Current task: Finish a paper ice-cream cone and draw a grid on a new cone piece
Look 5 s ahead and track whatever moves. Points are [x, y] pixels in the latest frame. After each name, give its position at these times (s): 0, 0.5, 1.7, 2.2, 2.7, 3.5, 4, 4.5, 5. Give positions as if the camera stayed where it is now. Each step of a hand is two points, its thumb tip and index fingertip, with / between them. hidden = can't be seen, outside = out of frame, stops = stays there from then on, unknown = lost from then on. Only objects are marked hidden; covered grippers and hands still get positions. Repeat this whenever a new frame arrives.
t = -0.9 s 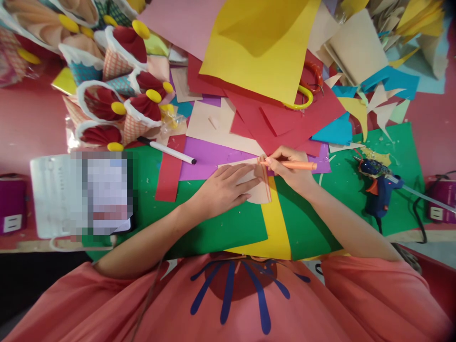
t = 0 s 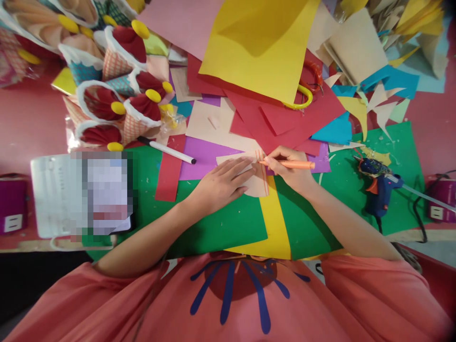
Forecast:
orange marker pen: [287, 164] [287, 165] [287, 167] [292, 167] [287, 169] [286, 172] [285, 175] [292, 168] [292, 164]
beige paper cone piece with orange lines: [249, 174] [249, 174] [246, 169] [246, 168] [245, 168] [245, 168] [245, 168] [245, 168] [254, 186]
right hand: [263, 159]/[267, 166] [262, 161]/[270, 170] [261, 163]/[271, 173] [266, 162]/[275, 173] [262, 169]/[272, 177] [263, 173]/[274, 180] [262, 177]/[277, 183] [267, 168]/[274, 176] [268, 157]/[270, 166]

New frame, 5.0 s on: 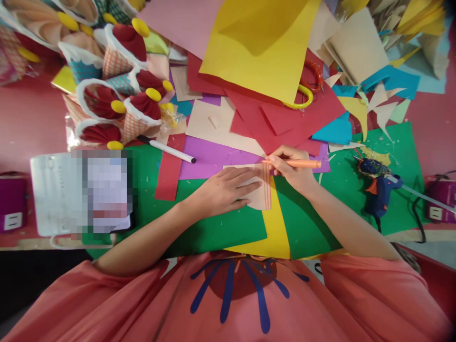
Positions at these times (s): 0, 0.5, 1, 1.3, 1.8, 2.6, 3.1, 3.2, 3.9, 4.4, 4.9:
beige paper cone piece with orange lines: [254, 185] [254, 185] [254, 185] [253, 182] [253, 179] [251, 175] [251, 175] [251, 175] [250, 170] [250, 170] [248, 167]
left hand: [249, 199]/[259, 183] [249, 200]/[259, 183] [249, 199]/[259, 183] [250, 196]/[258, 177] [250, 194]/[256, 175] [249, 189]/[253, 167] [249, 189]/[255, 167] [249, 189]/[255, 167] [246, 184]/[254, 164] stops

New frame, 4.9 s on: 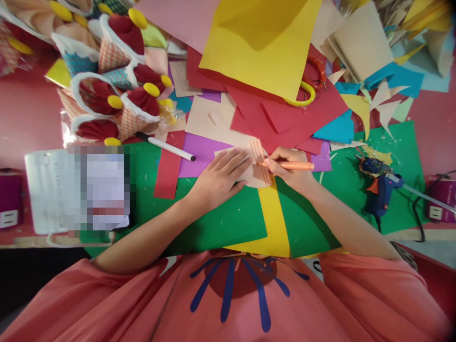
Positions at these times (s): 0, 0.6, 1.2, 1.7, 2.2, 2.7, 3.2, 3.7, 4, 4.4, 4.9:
orange marker pen: [286, 165] [295, 166] [288, 168] [288, 169] [287, 171] [303, 158] [300, 160] [293, 162] [292, 164] [292, 164] [300, 160]
beige paper cone piece with orange lines: [248, 165] [246, 163] [246, 163] [246, 163] [246, 163] [246, 163] [260, 187] [260, 187] [260, 188] [260, 188] [259, 181]
left hand: [247, 179]/[252, 160] [245, 178]/[250, 158] [244, 177]/[249, 158] [244, 177]/[249, 157] [245, 178]/[249, 158] [245, 177]/[250, 158] [252, 203]/[263, 184] [251, 202]/[263, 184] [253, 202]/[262, 184] [252, 202]/[263, 184] [250, 194]/[261, 176]
right hand: [263, 161]/[272, 169] [270, 160]/[278, 171] [266, 168]/[276, 177] [265, 168]/[275, 177] [265, 172]/[279, 179] [279, 156]/[280, 166] [270, 152]/[280, 162] [264, 155]/[280, 168] [264, 157]/[281, 169] [265, 157]/[281, 169] [272, 152]/[278, 161]

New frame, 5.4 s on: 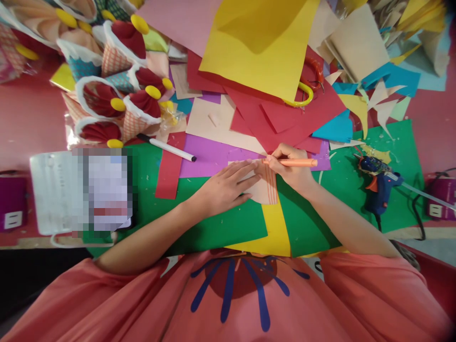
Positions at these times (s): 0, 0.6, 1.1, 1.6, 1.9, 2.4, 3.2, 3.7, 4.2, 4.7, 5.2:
orange marker pen: [290, 162] [298, 158] [285, 159] [283, 160] [286, 161] [289, 161] [287, 164] [285, 164] [286, 164] stops
beige paper cone piece with orange lines: [259, 181] [256, 174] [252, 170] [252, 169] [252, 169] [252, 169] [250, 167] [247, 163] stops
left hand: [249, 193]/[261, 176] [248, 187]/[258, 169] [244, 181]/[255, 164] [244, 181]/[255, 164] [244, 181]/[255, 164] [244, 181]/[255, 165] [243, 179]/[252, 162] [242, 175]/[249, 158] stops
right hand: [264, 156]/[276, 166] [270, 151]/[274, 157] [265, 154]/[263, 159] [264, 156]/[264, 162] [266, 156]/[266, 165] [266, 157]/[268, 167] [267, 161]/[269, 171] [265, 161]/[265, 168] [266, 162]/[268, 171] [265, 165]/[269, 176] [267, 168]/[271, 179]

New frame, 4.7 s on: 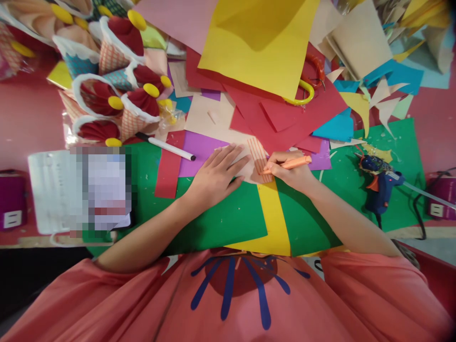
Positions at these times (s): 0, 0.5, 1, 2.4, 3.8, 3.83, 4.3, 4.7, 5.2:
beige paper cone piece with orange lines: [247, 162] [247, 162] [247, 162] [257, 182] [257, 180] stops
left hand: [241, 175]/[249, 158] [242, 175]/[249, 158] [242, 175]/[249, 158] [249, 195]/[259, 178] [250, 195]/[259, 177] [250, 194]/[259, 176] [250, 194]/[259, 176] [249, 192]/[259, 174] [250, 192]/[257, 171]
right hand: [266, 164]/[269, 175] [267, 167]/[271, 178] [267, 167]/[272, 179] [270, 152]/[268, 160] [268, 152]/[267, 161] [268, 152]/[266, 161] [268, 154]/[268, 164] stops

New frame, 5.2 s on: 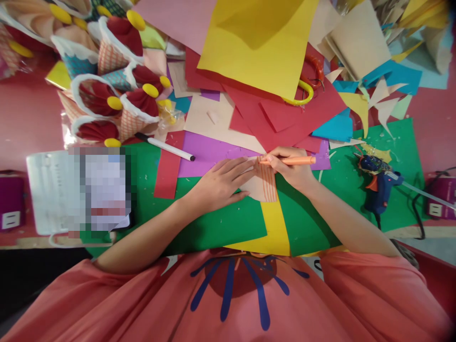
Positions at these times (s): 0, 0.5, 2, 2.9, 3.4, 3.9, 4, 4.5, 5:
beige paper cone piece with orange lines: [256, 178] [253, 172] [251, 167] [249, 165] [249, 166] [249, 165] [248, 164] stops
left hand: [249, 192]/[256, 171] [248, 186]/[254, 163] [246, 181]/[251, 160] [245, 179]/[249, 159] [245, 178]/[249, 158] [243, 178]/[251, 161] [243, 177]/[249, 159] stops
right hand: [265, 156]/[265, 166] [268, 156]/[266, 161] [261, 161]/[260, 166] [265, 160]/[266, 165] [260, 164]/[265, 171] [267, 158]/[270, 167] [267, 159]/[269, 165] [260, 165]/[267, 173] [260, 167]/[268, 176]

